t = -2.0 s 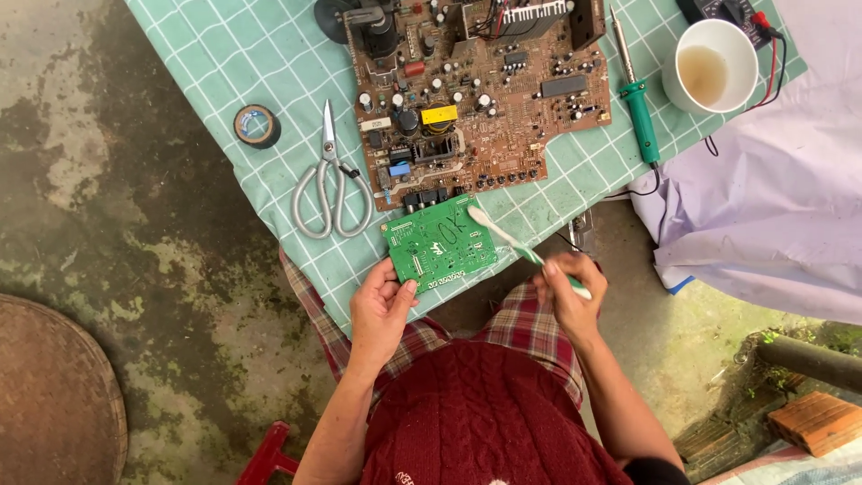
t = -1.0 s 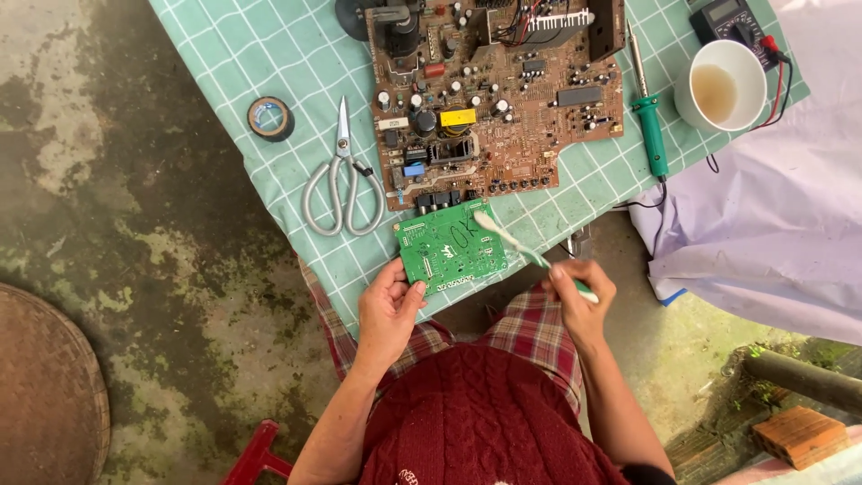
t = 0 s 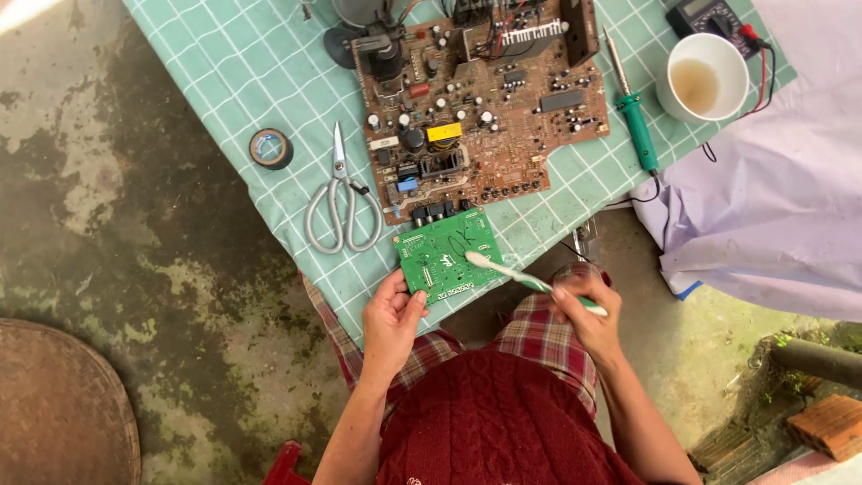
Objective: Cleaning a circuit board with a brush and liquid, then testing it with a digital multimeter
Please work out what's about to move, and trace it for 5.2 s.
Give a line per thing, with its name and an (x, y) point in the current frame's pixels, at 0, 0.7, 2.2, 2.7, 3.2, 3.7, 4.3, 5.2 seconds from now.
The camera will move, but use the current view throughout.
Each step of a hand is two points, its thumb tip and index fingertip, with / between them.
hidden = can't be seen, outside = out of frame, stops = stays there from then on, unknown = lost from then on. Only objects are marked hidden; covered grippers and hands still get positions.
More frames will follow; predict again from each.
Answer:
green and white toothbrush: (533, 283) (511, 248) (494, 310) (484, 323) (522, 308) (519, 314) (549, 293) (485, 263)
left hand: (423, 295)/(413, 267) (424, 296)/(412, 266) (410, 286)/(419, 264) (393, 284)/(414, 265) (392, 285)/(416, 264) (416, 289)/(415, 265) (406, 287)/(414, 268) (429, 301)/(418, 268)
right hand: (555, 291)/(556, 300) (526, 253)/(528, 263) (511, 318)/(513, 329) (502, 332)/(508, 344) (543, 311)/(547, 323) (537, 318)/(539, 326) (572, 297)/(576, 306) (503, 271)/(507, 282)

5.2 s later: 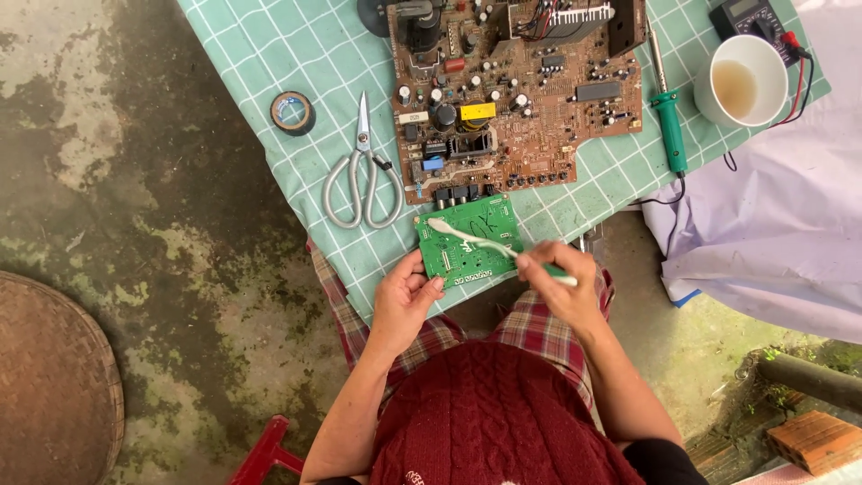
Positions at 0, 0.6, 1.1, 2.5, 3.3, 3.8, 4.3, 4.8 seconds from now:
small green circuit board: (469, 240) (476, 245) (480, 250) (510, 245) (483, 262) (487, 253) stops
green and white toothbrush: (502, 249) (498, 286) (530, 260) (782, 133) (807, 167) (565, 283) (569, 263) (557, 271)
left hand: (441, 282)/(432, 249) (442, 281)/(432, 245) (443, 278)/(433, 242) (481, 274)/(480, 257) (441, 252)/(434, 238) (497, 306)/(462, 230) (491, 302)/(455, 235) (490, 300)/(455, 235)
right hand: (520, 259)/(523, 270) (509, 297)/(514, 307) (547, 272)/(548, 282) (809, 128)/(793, 136) (839, 175)/(838, 194) (587, 283)/(595, 287) (596, 261)/(601, 266) (578, 272)/(583, 277)

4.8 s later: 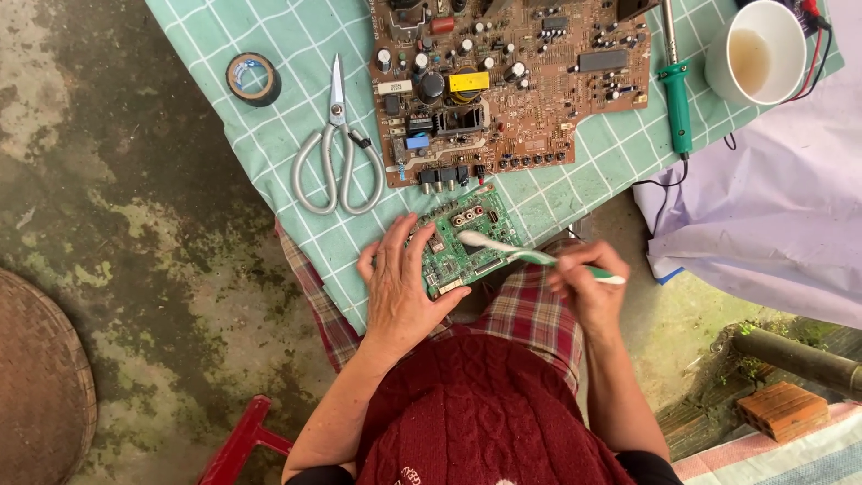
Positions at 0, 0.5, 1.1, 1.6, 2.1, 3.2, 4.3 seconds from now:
green and white toothbrush: (540, 257) (537, 255) (529, 268) (544, 260) (568, 259) (561, 263) (661, 199)
right hand: (563, 259)/(567, 264) (556, 257)/(560, 260) (550, 270)/(554, 276) (569, 263)/(572, 266) (599, 268)/(598, 274) (595, 265)/(596, 271) (695, 222)/(686, 212)

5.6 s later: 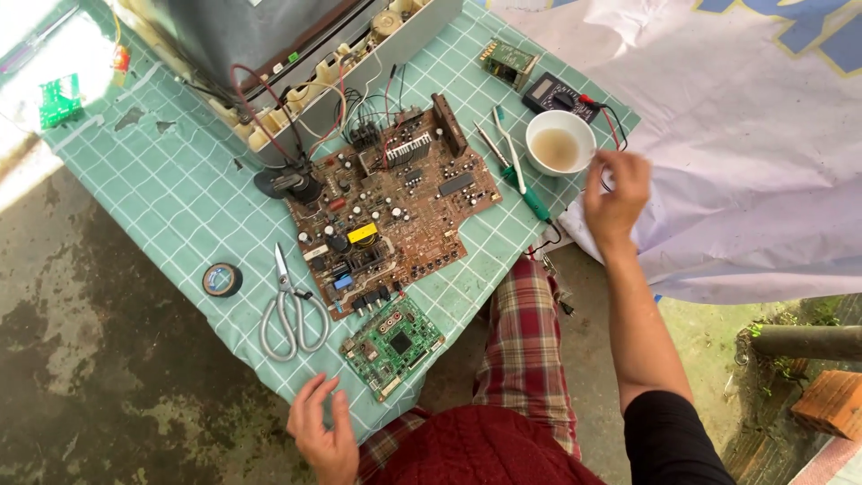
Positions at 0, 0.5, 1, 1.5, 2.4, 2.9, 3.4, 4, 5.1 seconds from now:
black digital multimeter: (560, 98) (560, 98) (560, 98) (560, 98) (611, 101) (506, 204) (468, 182) (478, 189) (489, 198)
right hand: (593, 162)/(595, 152) (588, 196)/(610, 183) (588, 186)/(590, 184) (614, 133)/(626, 120) (600, 120)/(623, 98) (498, 236)/(524, 192) (457, 206)/(490, 179) (469, 219)/(500, 173) (517, 252)/(517, 256)

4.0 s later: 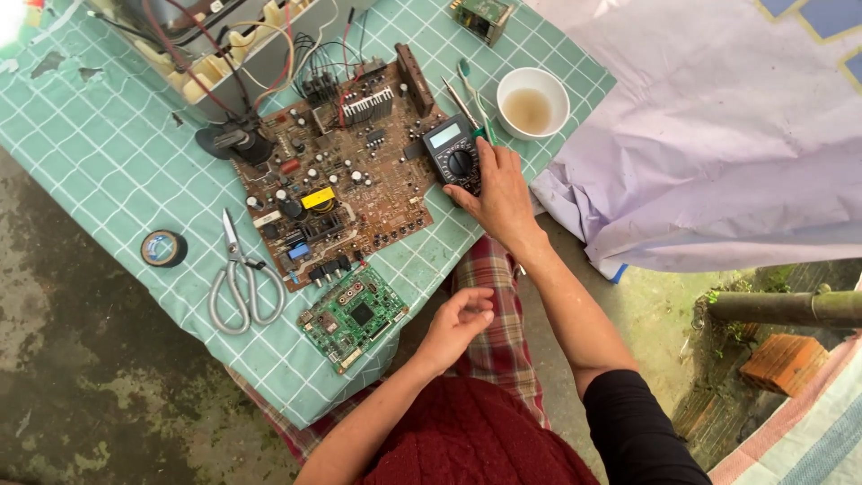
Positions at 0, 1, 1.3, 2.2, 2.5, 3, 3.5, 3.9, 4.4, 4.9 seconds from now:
red test probe with lead: hidden hidden hidden (520, 249) (498, 253) (480, 234) (485, 235) (492, 232) (494, 236) hidden
left hand: (491, 318)/(490, 293) (506, 270)/(486, 243) (505, 269)/(481, 238) (503, 232)/(518, 251) (499, 226)/(511, 238) (474, 202)/(486, 214) (480, 204)/(493, 218) (487, 211)/(498, 227) (488, 232)/(497, 244) (507, 218)/(491, 215)
right hand: (445, 191)/(480, 139) (498, 225)/(498, 229) (493, 234)/(498, 214) (505, 201)/(505, 223) (524, 244)/(502, 239) (517, 311)/(523, 305) (498, 285)/(502, 278) (527, 316)/(535, 300) (474, 176)/(478, 160) (470, 177)/(472, 160)

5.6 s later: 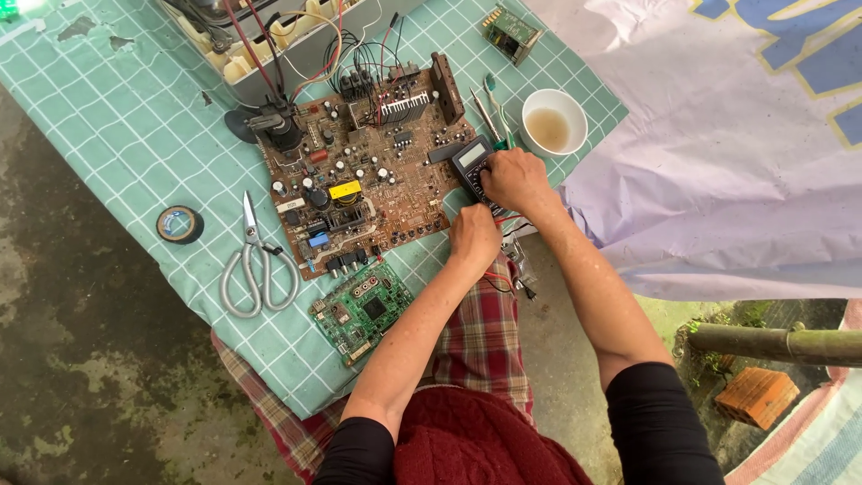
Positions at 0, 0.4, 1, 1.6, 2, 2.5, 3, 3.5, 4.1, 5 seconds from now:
black digital multimeter: (480, 170) (476, 167) (486, 172) (499, 180) stops
red test probe with lead: hidden hidden hidden (498, 269) (535, 317) (476, 395) (447, 428) (423, 413) (338, 407) (326, 385)
black test probe with lead: hidden hidden hidden hidden hidden hidden hidden (446, 373) (458, 310) (401, 366)
left hand: (492, 230)/(487, 226) (491, 228)/(488, 227) (504, 229)/(486, 217) (508, 222)/(512, 213) (544, 357)/(542, 345) (481, 366)/(480, 377) (471, 382)/(471, 380) (458, 464)/(463, 452) (343, 423)/(324, 426) (321, 394)/(314, 391)
right hand: (488, 174)/(500, 180) (489, 170)/(493, 179) (506, 179)/(517, 191) (530, 297)/(528, 307) (604, 241)/(584, 252) (592, 275)/(563, 268) (462, 413)/(459, 397) (435, 380)/(428, 365) (460, 309)/(458, 304) (385, 371)/(384, 359)

